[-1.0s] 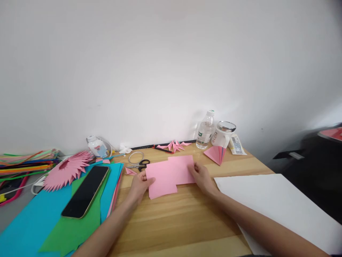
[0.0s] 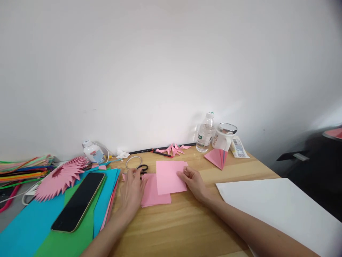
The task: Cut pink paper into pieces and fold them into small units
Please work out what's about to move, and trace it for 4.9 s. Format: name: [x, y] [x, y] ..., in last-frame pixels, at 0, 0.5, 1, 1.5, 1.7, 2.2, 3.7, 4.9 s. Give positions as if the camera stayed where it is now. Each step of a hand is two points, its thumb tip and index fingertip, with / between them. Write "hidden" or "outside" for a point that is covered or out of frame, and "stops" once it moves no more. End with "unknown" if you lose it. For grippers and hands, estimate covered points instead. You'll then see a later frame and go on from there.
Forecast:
stack of pink paper squares: [153, 193] [154, 181] stops
creased pink paper sheet: [171, 177] [167, 180] [167, 182] [167, 183] [164, 178] [177, 205] [184, 204] [187, 209]
left hand: [148, 177]/[145, 170] [160, 180]/[162, 176] [157, 185]/[163, 179] [162, 179]/[163, 179] [161, 174]/[162, 178] [162, 188]/[164, 185] [180, 237]/[192, 222] [192, 247]/[191, 218]
right hand: [177, 172]/[186, 179] [184, 164]/[178, 168] [178, 176]/[173, 172] [178, 174]/[173, 180] [176, 176]/[173, 174] [193, 217]/[181, 215] [187, 200]/[184, 200] [186, 201]/[185, 204]

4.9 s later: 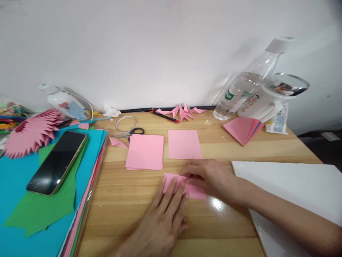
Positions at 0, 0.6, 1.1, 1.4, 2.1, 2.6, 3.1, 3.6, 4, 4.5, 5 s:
left hand: [184, 223]/[189, 197] [184, 224]/[188, 197] [183, 221]/[188, 195] [183, 221]/[188, 195] [183, 222]/[188, 196] [183, 219]/[189, 194] [182, 219]/[188, 194] [183, 218]/[187, 193] [184, 218]/[188, 192] [187, 224]/[184, 190] [188, 246]/[186, 194]
right hand: [186, 179]/[183, 180] [186, 176]/[183, 179] [186, 175]/[183, 179] [187, 175]/[182, 177] [210, 188]/[198, 183] [219, 199]/[200, 187] [217, 199]/[196, 187] [216, 195]/[195, 185] [212, 197]/[194, 186] [204, 209]/[186, 195] [210, 211]/[198, 200]

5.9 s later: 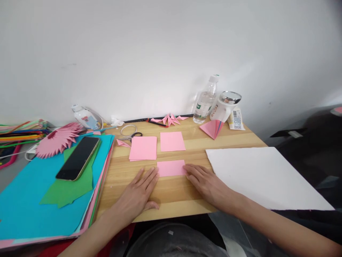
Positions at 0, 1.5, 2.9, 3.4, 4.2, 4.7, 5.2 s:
stack of pink paper squares: [143, 148] [166, 139] [165, 140] [179, 135] stops
flat pink paper square: [172, 141] [183, 128] [137, 158] stops
left hand: [158, 206]/[161, 177] [158, 151]/[163, 151] [156, 179]/[160, 172] [167, 180]/[168, 171] [163, 179]/[168, 176] [163, 191]/[172, 181] [173, 190]/[174, 176]
right hand: [192, 181]/[186, 177] [194, 136]/[190, 133] [168, 149]/[166, 144] [179, 156]/[175, 153] [181, 176]/[182, 179] [178, 167]/[181, 172] [179, 167]/[178, 169]

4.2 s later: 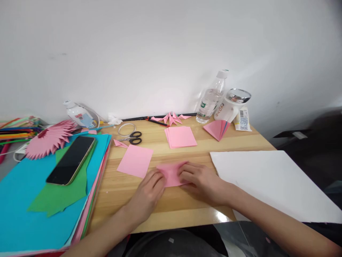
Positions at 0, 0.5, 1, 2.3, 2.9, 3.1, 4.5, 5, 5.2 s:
creased pink paper sheet: [173, 174] [172, 166] stops
left hand: [163, 185]/[170, 183] [164, 199]/[174, 188] [175, 198]/[176, 182] [178, 210]/[180, 186] [179, 211]/[180, 186] [178, 211]/[180, 186] [178, 216]/[181, 187] [183, 223]/[180, 182] [182, 221]/[178, 181]
right hand: [183, 182]/[185, 186] [180, 172]/[183, 177] [181, 172]/[180, 174] [182, 170]/[173, 167] [181, 170]/[169, 167] [181, 170]/[169, 167] [187, 169]/[172, 167] [189, 180]/[178, 176] [188, 184]/[177, 176]

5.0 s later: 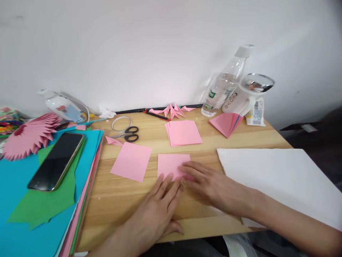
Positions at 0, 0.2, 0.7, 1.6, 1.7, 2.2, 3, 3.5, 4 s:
creased pink paper sheet: [174, 168] [174, 168] [174, 168] [174, 168] [175, 168] [174, 170] [178, 185] [174, 193] [174, 189]
left hand: [186, 235]/[183, 187] [185, 231]/[180, 186] [181, 221]/[180, 187] [169, 217]/[175, 191] [164, 216]/[171, 190] [167, 217]/[169, 186] [166, 196]/[167, 174] [164, 187]/[166, 180] [155, 180]/[168, 173]
right hand: [193, 186]/[180, 180] [191, 190]/[179, 181] [196, 190]/[189, 187] [203, 194]/[196, 195] [203, 193]/[196, 195] [198, 184]/[196, 189] [196, 195]/[185, 196] [178, 181]/[179, 183] [182, 164]/[184, 164]

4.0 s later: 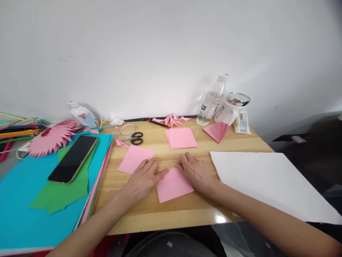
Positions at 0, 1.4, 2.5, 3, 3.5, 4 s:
creased pink paper sheet: [174, 185] [169, 185] [168, 180] stops
left hand: [157, 176]/[168, 170] [169, 181]/[163, 186] [179, 223]/[175, 196] [178, 226]/[174, 194] [177, 226]/[174, 194] [175, 218]/[174, 193]
right hand: [181, 163]/[182, 164] [180, 191]/[179, 192] [177, 181]/[171, 181] [175, 180]/[170, 181] [175, 179]/[174, 184] [175, 180]/[174, 184]

